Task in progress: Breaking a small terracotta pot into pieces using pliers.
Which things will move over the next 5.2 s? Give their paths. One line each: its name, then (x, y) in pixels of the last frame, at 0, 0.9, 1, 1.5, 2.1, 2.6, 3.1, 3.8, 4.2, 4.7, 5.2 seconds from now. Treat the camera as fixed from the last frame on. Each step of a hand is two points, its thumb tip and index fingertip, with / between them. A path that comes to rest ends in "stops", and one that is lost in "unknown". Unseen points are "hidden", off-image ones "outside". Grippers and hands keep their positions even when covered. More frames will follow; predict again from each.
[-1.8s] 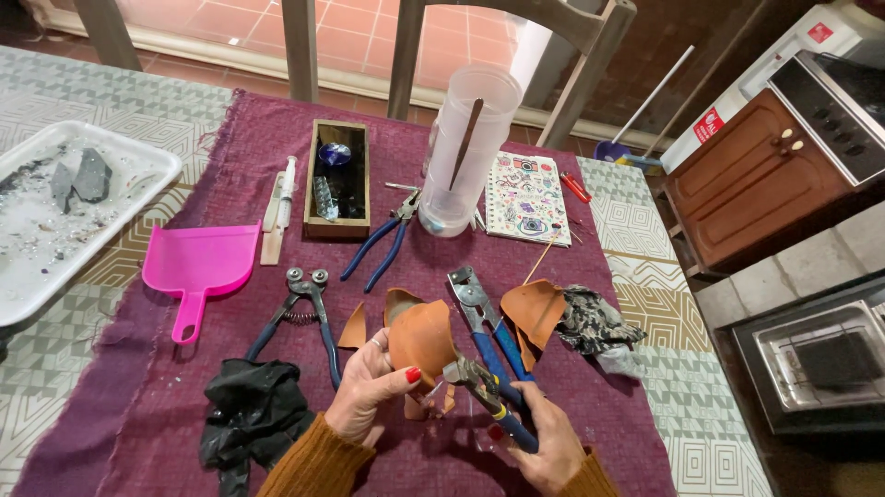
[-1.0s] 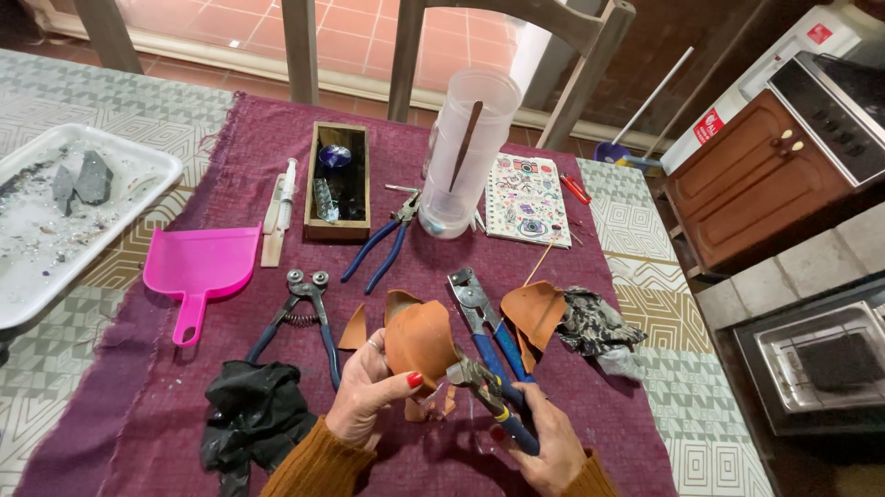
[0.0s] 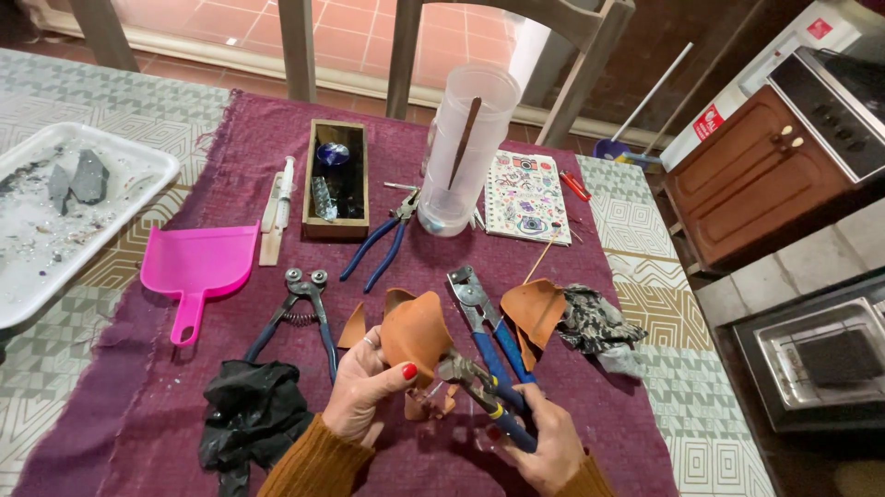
blue and yellow handled nipper pliers: (488, 395) (489, 400) (489, 400) (489, 399) (491, 392) (516, 374) (489, 397) (489, 402) stops
left hand: (409, 368)/(409, 321) (422, 374)/(418, 331) (424, 374)/(416, 330) (424, 373)/(415, 328) (416, 363)/(406, 320) (394, 345)/(397, 326) (399, 343)/(390, 322) (398, 343)/(388, 329) (403, 355)/(389, 336) (410, 370)/(395, 340) (415, 374)/(402, 343)
right hand: (494, 439)/(505, 398) (497, 437)/(505, 392) (493, 436)/(506, 397) (496, 434)/(506, 401) (497, 429)/(512, 396) (510, 409)/(524, 392) (497, 442)/(509, 391) (490, 445)/(502, 396) (489, 444)/(498, 401) (499, 450)/(503, 398) (495, 448)/(500, 404)

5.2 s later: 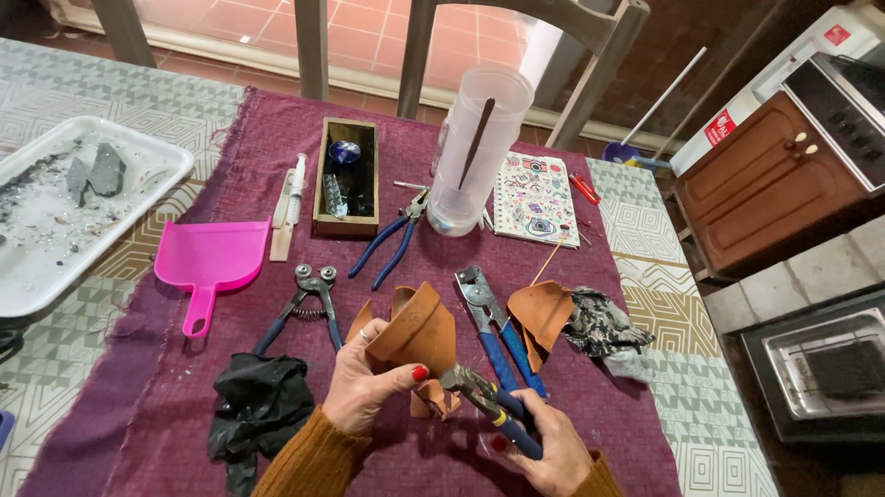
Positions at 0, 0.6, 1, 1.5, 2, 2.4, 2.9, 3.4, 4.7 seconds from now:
large curved terracotta pot shard: (418, 331) (413, 326) (415, 333) (412, 331) (420, 335) (420, 333) (420, 332) (417, 331) (419, 351)
left hand: (420, 371)/(408, 340) (417, 363)/(404, 326) (415, 359)/(400, 333) (415, 358)/(399, 332) (419, 366)/(403, 339) (423, 367)/(408, 343) (425, 366)/(410, 341) (414, 357)/(404, 333) (439, 372)/(422, 343)

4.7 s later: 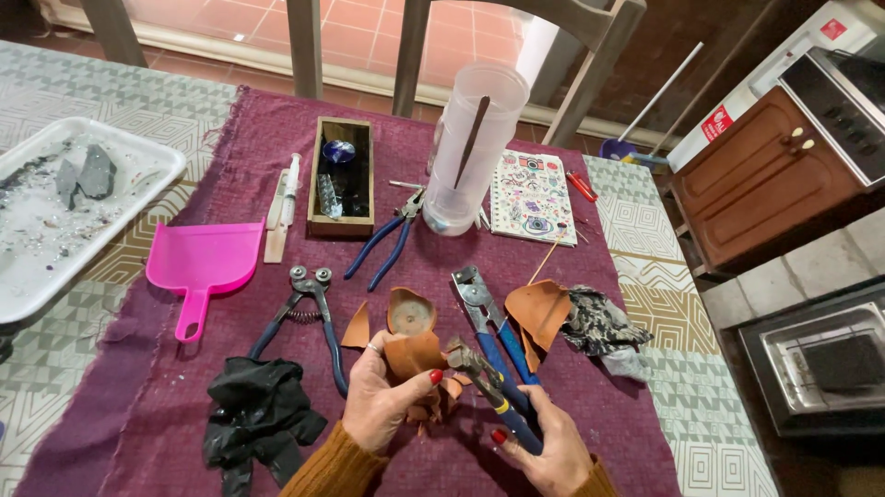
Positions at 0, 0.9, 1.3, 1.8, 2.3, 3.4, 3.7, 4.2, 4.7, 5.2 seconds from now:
blue and yellow handled nipper pliers: (496, 393) (493, 395) (499, 391) (512, 378) (497, 394) (600, 404) (531, 378) (486, 403) (486, 407) (502, 395)
large curved terracotta pot shard: (413, 355) (418, 357) (416, 354) (398, 330) (421, 343) (477, 389) (437, 346) (417, 348) (424, 354) (416, 365)
left hand: (434, 375)/(417, 346) (431, 374)/(419, 348) (434, 373)/(422, 345) (399, 344)/(396, 326) (410, 349)/(410, 318) (475, 411)/(476, 372) (429, 367)/(433, 352) (426, 369)/(410, 343) (434, 376)/(418, 350) (435, 367)/(414, 339)
right hand: (499, 440)/(510, 395) (505, 442)/(513, 395) (510, 432)/(517, 411) (514, 423)/(519, 388) (497, 435)/(511, 387) (512, 429)/(534, 411) (504, 420)/(510, 400) (499, 452)/(508, 386) (498, 453)/(501, 404) (500, 440)/(512, 411)

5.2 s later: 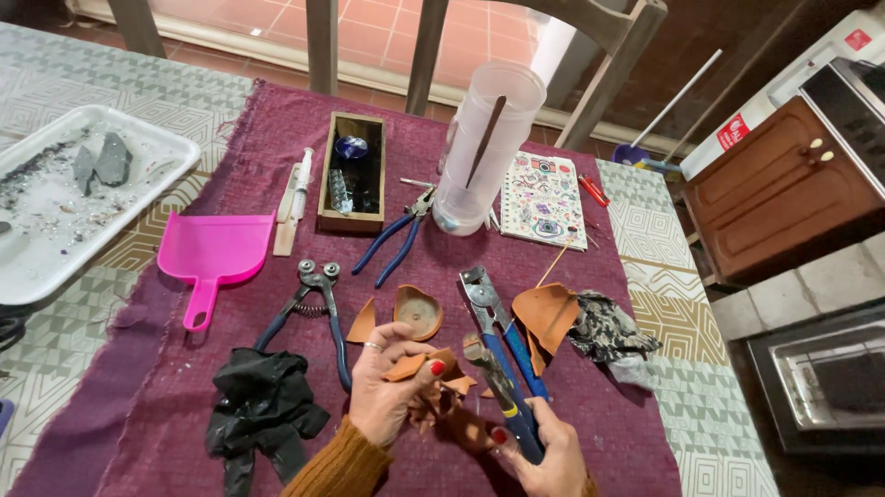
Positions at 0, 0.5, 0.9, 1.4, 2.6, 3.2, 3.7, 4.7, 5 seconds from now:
large curved terracotta pot shard: (419, 364) (414, 353) (416, 352) (436, 346) stops
left hand: (438, 368)/(417, 338) (422, 361)/(369, 293) (423, 360)/(375, 293) (442, 370)/(422, 321) (431, 366)/(419, 332) (433, 370)/(432, 336) (423, 359)/(408, 312) (424, 363)/(418, 324) (427, 361)/(428, 314)
right hand: (502, 442)/(514, 413) (500, 447)/(512, 395) (498, 447)/(509, 404) (495, 444)/(506, 410) (496, 447)/(509, 395) (495, 448)/(507, 409) (493, 430)/(512, 399) (502, 435)/(522, 384) (497, 444)/(512, 389)

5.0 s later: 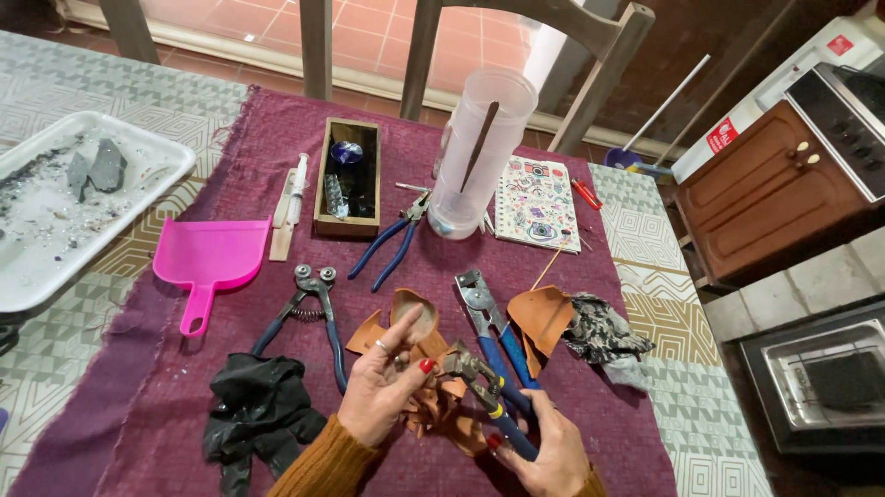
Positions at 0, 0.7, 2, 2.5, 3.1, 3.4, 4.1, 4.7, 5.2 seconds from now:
blue and yellow handled nipper pliers: (494, 396) (495, 397) (515, 384) (521, 390) (500, 396) (495, 397) (490, 400) (494, 398) (507, 389)
large curved terracotta pot shard: (431, 351) (429, 350) (408, 338) (400, 345) (420, 345) (431, 353) (434, 356) (432, 352) (411, 346)
left hand: (426, 363)/(427, 316) (427, 367)/(428, 338) (414, 357)/(410, 330) (419, 362)/(402, 315) (416, 349)/(413, 330) (425, 363)/(430, 336) (431, 366)/(439, 351) (428, 364)/(434, 346) (422, 359)/(415, 324)
right hand: (496, 446)/(512, 391) (492, 445)/(506, 400) (508, 427)/(520, 417) (509, 429)/(524, 414) (495, 443)/(514, 396) (498, 446)/(513, 395) (492, 447)/(509, 399) (496, 441)/(510, 417) (498, 432)/(512, 402)

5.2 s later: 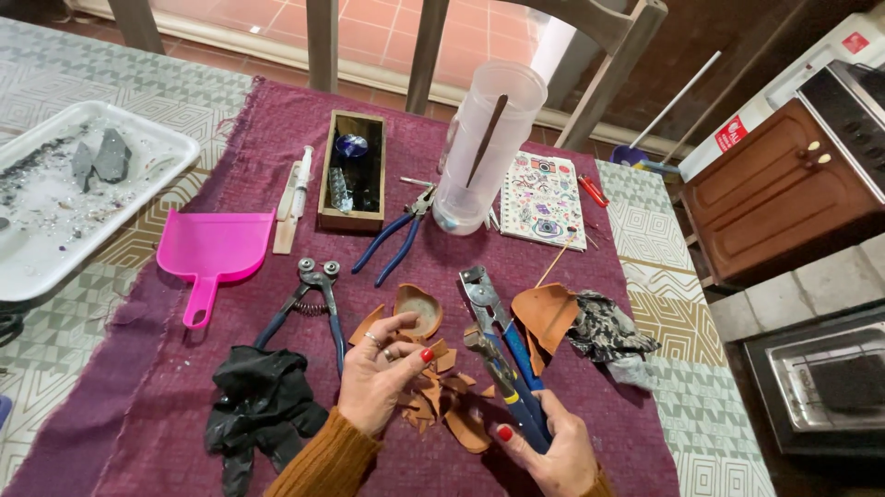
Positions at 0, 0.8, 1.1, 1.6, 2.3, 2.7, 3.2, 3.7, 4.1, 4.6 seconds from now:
blue and yellow handled nipper pliers: (507, 387) (497, 398) (495, 399) (490, 400) (502, 394) (527, 381) (519, 388) (517, 387) (502, 392) (492, 400)
large curved terracotta pot shard: (412, 342) (437, 354) (434, 354) (432, 356) (423, 351) hidden hidden hidden hidden hidden
small angular terracotta fragment: (361, 331) (361, 331) (361, 331) (361, 331) (361, 331) (373, 334) (387, 336) (400, 338) (408, 332) (434, 354)
left hand: (423, 355)/(417, 320) (424, 357)/(434, 338) (426, 362)/(429, 342) (431, 368)/(432, 349) (427, 362)/(430, 343) (399, 353)/(407, 325) (408, 358)/(407, 323) (412, 352)/(404, 331) (408, 343)/(394, 320) (420, 357)/(421, 331)
right hand: (499, 430)/(513, 400) (504, 450)/(513, 398) (499, 448)/(515, 394) (492, 448)/(508, 396) (497, 438)/(516, 404) (512, 417)/(525, 402) (505, 425)/(524, 402) (505, 428)/(522, 401) (494, 438)/(517, 400) (495, 442)/(515, 395)

